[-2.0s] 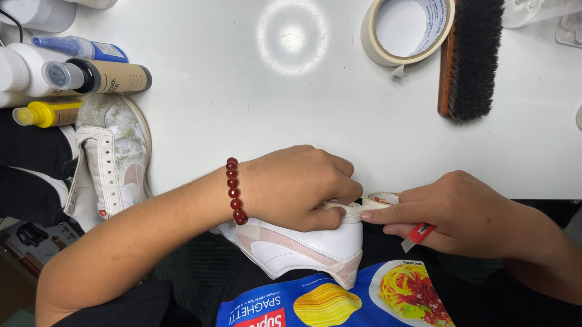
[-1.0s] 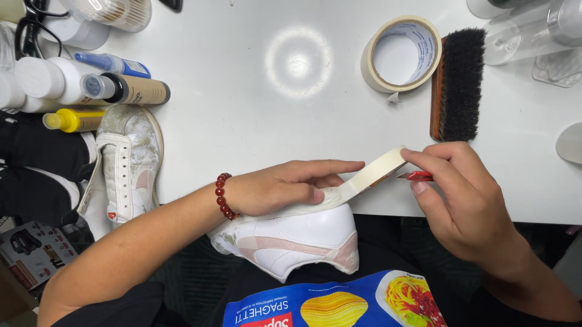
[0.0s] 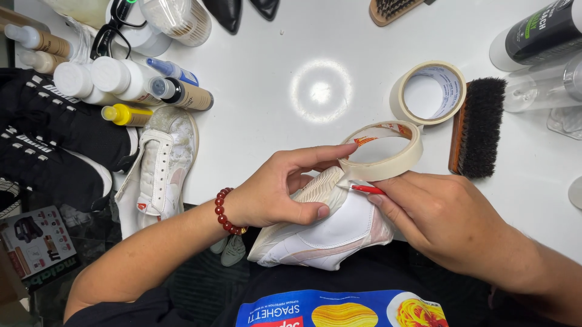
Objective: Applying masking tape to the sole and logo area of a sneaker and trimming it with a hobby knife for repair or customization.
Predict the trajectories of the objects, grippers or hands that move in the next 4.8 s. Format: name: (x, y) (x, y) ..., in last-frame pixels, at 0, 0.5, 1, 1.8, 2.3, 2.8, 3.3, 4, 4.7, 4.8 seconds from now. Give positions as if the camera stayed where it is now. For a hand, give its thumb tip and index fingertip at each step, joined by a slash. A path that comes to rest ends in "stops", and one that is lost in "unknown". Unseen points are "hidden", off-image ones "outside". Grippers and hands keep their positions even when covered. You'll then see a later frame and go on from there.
white sneaker with pink swoosh: (323, 225) (323, 226) (328, 228) (318, 234) (316, 253) (313, 252) (282, 233) (265, 137) (249, 160) (251, 154)
narrow masking tape roll: (381, 151) (378, 141) (384, 148) (391, 160) (393, 187) (417, 162) (348, 102) (323, 119) (284, 146) (284, 146)
red hobby knife: (366, 189) (364, 189) (396, 195) (432, 181) (448, 180) (495, 169) (363, 125) (353, 153) (344, 173) (345, 168)
left hand: (324, 210)/(354, 148) (322, 213)/(356, 147) (318, 223)/(355, 138) (310, 207)/(335, 119) (327, 223)/(351, 173) (320, 225)/(342, 169) (256, 238)/(255, 153) (227, 177)/(192, 125) (201, 184)/(184, 170) (192, 171)/(180, 138)
right hand: (374, 202)/(371, 185) (376, 203)/(369, 183) (404, 204)/(407, 192) (404, 176)/(404, 146) (416, 185)/(406, 155) (446, 175)/(432, 139) (368, 125)/(362, 102) (307, 169)/(310, 149) (297, 184)/(295, 168) (301, 178)/(307, 167)

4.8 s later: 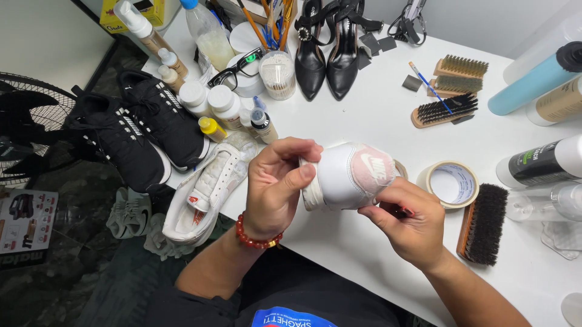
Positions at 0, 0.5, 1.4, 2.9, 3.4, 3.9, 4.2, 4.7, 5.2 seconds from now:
white sneaker with pink swoosh: (344, 177) (345, 162) (340, 158) (352, 115) (363, 124) (365, 139) (366, 142) (348, 150) (361, 167)
red hobby knife: (404, 211) (408, 185) (381, 127) (466, 171) (429, 217) (425, 231) (440, 220) (489, 185) (515, 186)
left hand: (308, 171)/(310, 147) (307, 150)/(323, 147) (305, 103)/(307, 107) (287, 90)/(305, 76) (309, 92)/(335, 80) (336, 100)/(363, 95) (334, 102)/(364, 99) (337, 92)/(347, 83) (404, 180)/(404, 157)
right hand: (364, 210)/(371, 203) (366, 192)/(373, 189) (349, 132)/(351, 123) (412, 170)/(424, 136) (381, 181)/(420, 151) (363, 212)/(407, 175) (379, 214)/(407, 177) (531, 160)/(493, 175) (543, 181)/(488, 186)

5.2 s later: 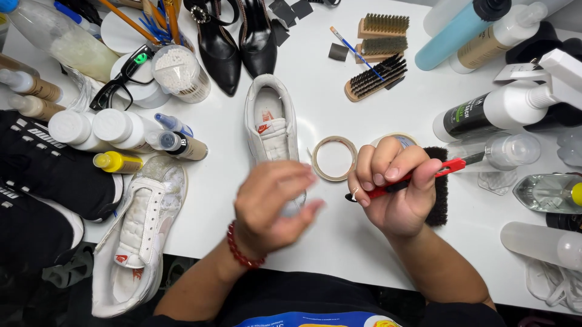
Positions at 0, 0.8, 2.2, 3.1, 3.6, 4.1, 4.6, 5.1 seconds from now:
white sneaker with pink swoosh: (272, 136) (272, 136) (272, 136) (266, 166) (279, 186) (274, 206) (276, 204) (271, 196)
red hobby knife: (418, 175) (505, 162) (491, 157) (314, 166) (357, 191) (363, 244) (342, 246) (333, 243)
left hand: (316, 192)/(307, 169) (344, 73)/(335, 71) (335, 55)/(329, 55) (266, 198)/(251, 172) (253, 176)/(262, 136) (270, 217)/(260, 146) (274, 221)/(258, 148) (270, 209)/(250, 145)
right hand: (442, 165)/(394, 180) (554, 154)/(488, 160) (507, 130)/(455, 154) (297, 181)/(301, 168) (332, 190)/(320, 181) (329, 228)/(326, 194) (308, 221)/(309, 187) (306, 211)/(305, 183)

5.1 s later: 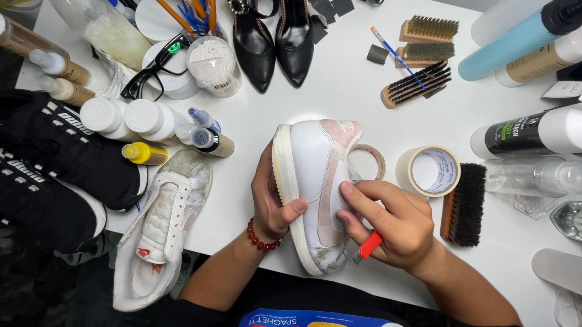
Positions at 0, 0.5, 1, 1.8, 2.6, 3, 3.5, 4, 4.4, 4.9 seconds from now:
white sneaker with pink swoosh: (315, 193) (308, 195) (307, 191) (323, 183) (306, 185) (316, 190) (319, 194) (279, 176) (280, 175) (280, 180)
narrow masking tape roll: (366, 164) (366, 164) (366, 164) (366, 164) (366, 164) (366, 164) (366, 164) (357, 168) (338, 174) (352, 152)
red hobby knife: (369, 245) (386, 265) (395, 264) (427, 177) (399, 185) (396, 193) (391, 193) (403, 160) (343, 156) (386, 148)
left hand: (304, 204)/(284, 135) (292, 209)/(281, 145) (300, 214)/(268, 146) (324, 216)/(260, 147) (284, 188)/(280, 140) (299, 196)/(286, 135) (301, 192)/(290, 136) (251, 159)/(259, 128) (261, 156)/(257, 120) (260, 175)/(250, 123)
right hand: (340, 210)/(345, 181) (340, 225)/(342, 207) (340, 218)/(351, 207) (400, 170)/(403, 176) (351, 196)/(343, 189) (350, 194)/(353, 194) (352, 185)/(347, 176) (381, 156)/(384, 145) (330, 165)/(340, 157) (358, 163)/(354, 143)

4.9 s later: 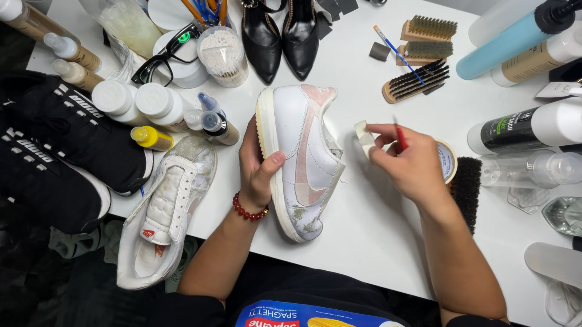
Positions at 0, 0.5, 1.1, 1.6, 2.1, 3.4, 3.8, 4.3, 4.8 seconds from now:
white sneaker with pink swoosh: (298, 162) (305, 168) (320, 173) (321, 173) (317, 178) (339, 182) stops
narrow masking tape roll: (366, 141) (384, 164) (389, 191) (381, 194) (393, 205) (384, 233) (381, 211) (390, 202) (376, 179)
red hobby knife: (400, 137) (437, 157) (441, 174) (418, 155) (426, 169) (433, 259) (403, 242) (409, 220) (391, 185)
left hand: (279, 157)/(270, 108) (286, 169)/(281, 114) (302, 176)/(290, 116) (302, 169)/(294, 116) (309, 152)/(289, 125) (373, 213)/(375, 207) (365, 179)/(364, 179) (357, 138)/(352, 133) (351, 128)/(336, 126)
right hand: (372, 152)/(368, 132) (388, 164)/(384, 161) (386, 163)/(386, 158) (377, 155)/(372, 154) (385, 169)/(384, 166) (384, 247)/(399, 209) (366, 237)/(366, 235) (377, 214)/(383, 183) (365, 184)/(364, 164)

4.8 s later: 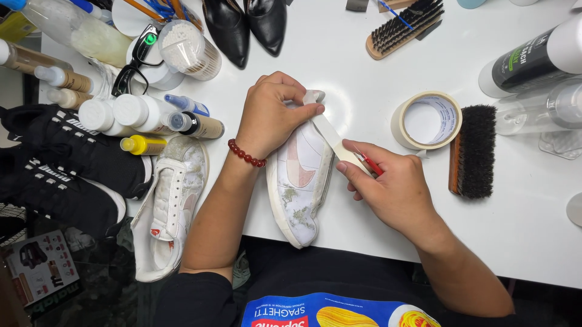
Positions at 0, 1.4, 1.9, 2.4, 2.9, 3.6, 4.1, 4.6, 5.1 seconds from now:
narrow masking tape roll: (355, 160) (350, 160) (343, 164) (344, 169) (365, 187) (377, 199) (374, 190) (363, 197) (368, 208)
red hobby knife: (371, 164) (360, 163) (350, 173) (351, 179) (390, 201) (400, 211) (377, 202) (367, 202) (371, 202)
left hand: (320, 110)/(306, 110) (318, 111)/(313, 106) (317, 119)/(314, 111) (317, 117)/(319, 113) (337, 150)/(332, 147) (371, 186)/(370, 177) (365, 202)/(372, 197) (359, 204)/(355, 198) (361, 206)/(359, 203)
right hand: (340, 168)/(341, 146) (338, 168)/(337, 145) (333, 179)/(334, 153) (339, 188)/(337, 158) (368, 199)/(368, 181) (397, 210)/(402, 186) (376, 210)/(377, 174) (371, 210)/(367, 191) (376, 209)/(373, 189)

